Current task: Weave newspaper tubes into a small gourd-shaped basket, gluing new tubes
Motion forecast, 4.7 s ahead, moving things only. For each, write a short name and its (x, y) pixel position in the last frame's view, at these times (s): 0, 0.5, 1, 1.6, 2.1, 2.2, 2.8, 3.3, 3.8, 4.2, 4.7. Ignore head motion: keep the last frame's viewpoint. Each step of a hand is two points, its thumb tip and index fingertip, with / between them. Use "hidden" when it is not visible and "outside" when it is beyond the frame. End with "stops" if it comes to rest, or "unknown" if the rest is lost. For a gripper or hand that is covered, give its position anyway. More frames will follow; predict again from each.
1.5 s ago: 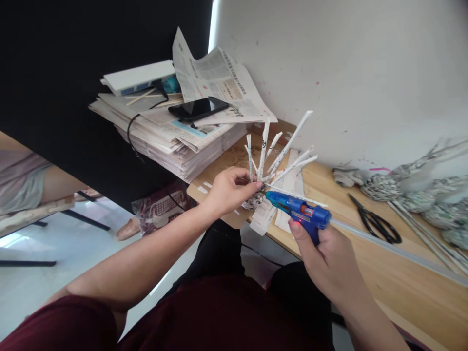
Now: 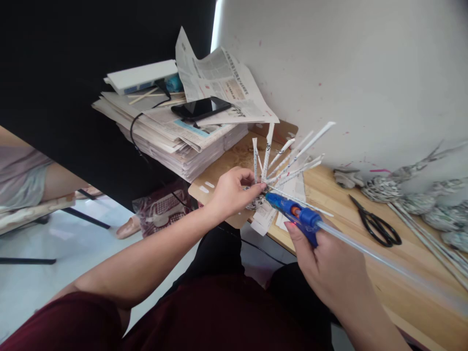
small woven newspaper basket with protruding tubes: (257, 194) (246, 189) (235, 192) (254, 232) (259, 247) (259, 250) (258, 263) (251, 260) (248, 259) (248, 258) (247, 252)
blue hot glue gun: (298, 214) (317, 214) (266, 178) stops
left hand: (265, 185)/(257, 187) (252, 173)/(242, 177) (242, 173)/(230, 176) (264, 209)/(250, 206) (275, 222)/(258, 219) (276, 226)/(258, 222) (277, 239)/(260, 228) (265, 236)/(258, 230) (266, 246)/(257, 240) (264, 245)/(253, 242) (263, 235)/(251, 232)
right hand: (290, 223)/(292, 218) (315, 214)/(308, 224) (266, 181)/(264, 180) (270, 221)/(265, 209) (285, 245)/(271, 232) (285, 247)/(272, 235) (278, 256)/(278, 264) (272, 252)/(274, 257) (268, 248)/(269, 251) (266, 247)/(266, 249) (259, 245)/(264, 242)

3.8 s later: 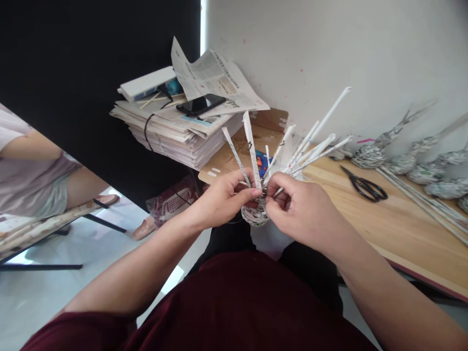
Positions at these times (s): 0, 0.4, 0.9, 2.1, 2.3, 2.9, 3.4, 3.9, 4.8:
small woven newspaper basket with protruding tubes: (256, 208) (255, 208) (254, 204) (253, 195) (255, 201) (256, 205) (260, 195) (258, 180) (249, 175)
left hand: (267, 192)/(260, 192) (266, 193)/(258, 195) (265, 187)/(256, 189) (255, 171)/(244, 176) (257, 173)/(248, 177) (260, 180)/(254, 183) (263, 197)/(258, 176) (261, 182)/(262, 153) (254, 174)/(242, 166)
right hand: (271, 201)/(271, 201) (269, 201)/(269, 202) (263, 200)/(267, 197) (271, 202)/(270, 190) (272, 199)/(273, 193) (271, 199)/(273, 192) (272, 192)/(268, 189) (268, 179)/(264, 178) (258, 173)/(257, 172)

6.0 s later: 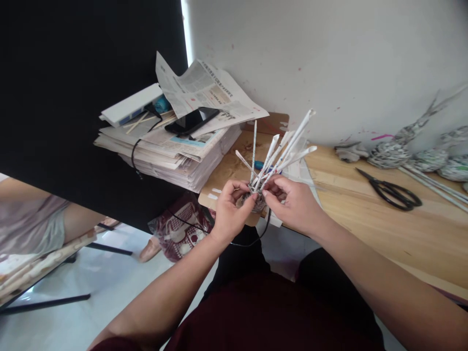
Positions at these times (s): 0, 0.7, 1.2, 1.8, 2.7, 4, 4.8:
left hand: (258, 195)/(246, 191) (255, 196)/(255, 185) (256, 187)/(256, 188) (258, 184)/(255, 186) (259, 186)/(254, 190) (263, 183)/(254, 188) (257, 188)/(252, 192)
right hand: (265, 195)/(262, 193) (266, 191)/(263, 192) (263, 191)/(261, 191) (266, 190)/(263, 195) (264, 190)/(261, 193) (264, 192)/(260, 197) (275, 192)/(275, 199)

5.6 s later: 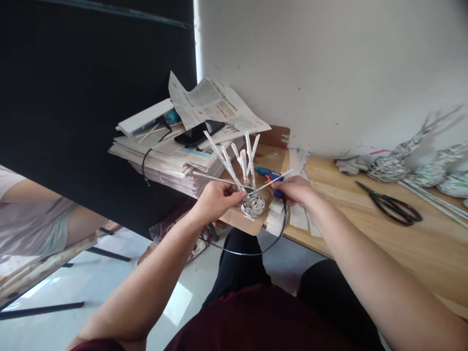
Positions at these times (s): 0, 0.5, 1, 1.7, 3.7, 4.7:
blue hot glue gun: (276, 180) (320, 192) (292, 213) (288, 211) (291, 207) (267, 184)
left hand: (246, 192)/(244, 195) (247, 190)/(241, 196) (252, 190)/(246, 196) (253, 191)/(247, 198) (243, 183)/(239, 188) (253, 199)/(247, 203)
right hand: (270, 184)/(277, 187) (314, 205)/(315, 201) (287, 227)/(285, 231) (284, 225)/(282, 220) (285, 220)/(284, 222) (270, 206)/(270, 197)

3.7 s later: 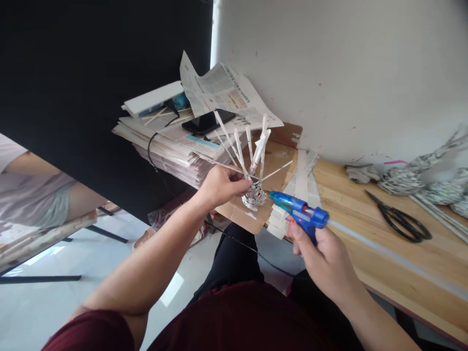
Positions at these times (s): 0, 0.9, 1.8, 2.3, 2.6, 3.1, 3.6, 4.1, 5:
small woven newspaper basket with protruding tubes: (254, 193) (257, 208) (256, 210) (256, 211) (257, 210) (258, 211) (259, 210) (258, 209) (254, 207)
blue hot glue gun: (302, 213) (279, 184) stops
left hand: (250, 181)/(245, 185) (259, 199)/(252, 202) (259, 200)/(252, 205) (258, 200)/(253, 205) (258, 202)/(254, 203) (258, 205)/(257, 204) (257, 205)/(254, 204) (254, 204)/(253, 202) (258, 193)/(258, 183)
right hand: (291, 224)/(288, 226) (276, 208)/(277, 199) (266, 207)/(266, 209) (265, 204)/(264, 199) (265, 202)/(266, 197) (267, 205)/(261, 203) (265, 205)/(261, 198) (266, 202)/(265, 201) (258, 201)/(259, 202)

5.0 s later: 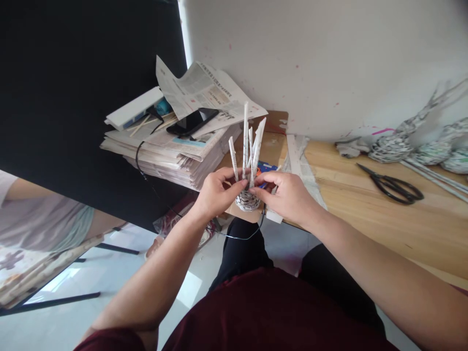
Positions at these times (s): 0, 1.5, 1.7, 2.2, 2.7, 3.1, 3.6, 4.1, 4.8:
left hand: (249, 182)/(249, 173) (245, 192)/(242, 194) (243, 191)/(240, 196) (244, 193)/(239, 199) (240, 194)/(235, 200) (239, 194)/(236, 200) (241, 192)/(235, 201) (243, 195)/(237, 201) (244, 195)/(236, 203)
right hand: (251, 190)/(252, 190) (252, 196)/(250, 197) (251, 197)/(252, 198) (251, 194)/(250, 191) (252, 194)/(250, 192) (253, 193)/(250, 194) (253, 192)/(250, 195) (253, 193)/(251, 195) (258, 183)/(269, 191)

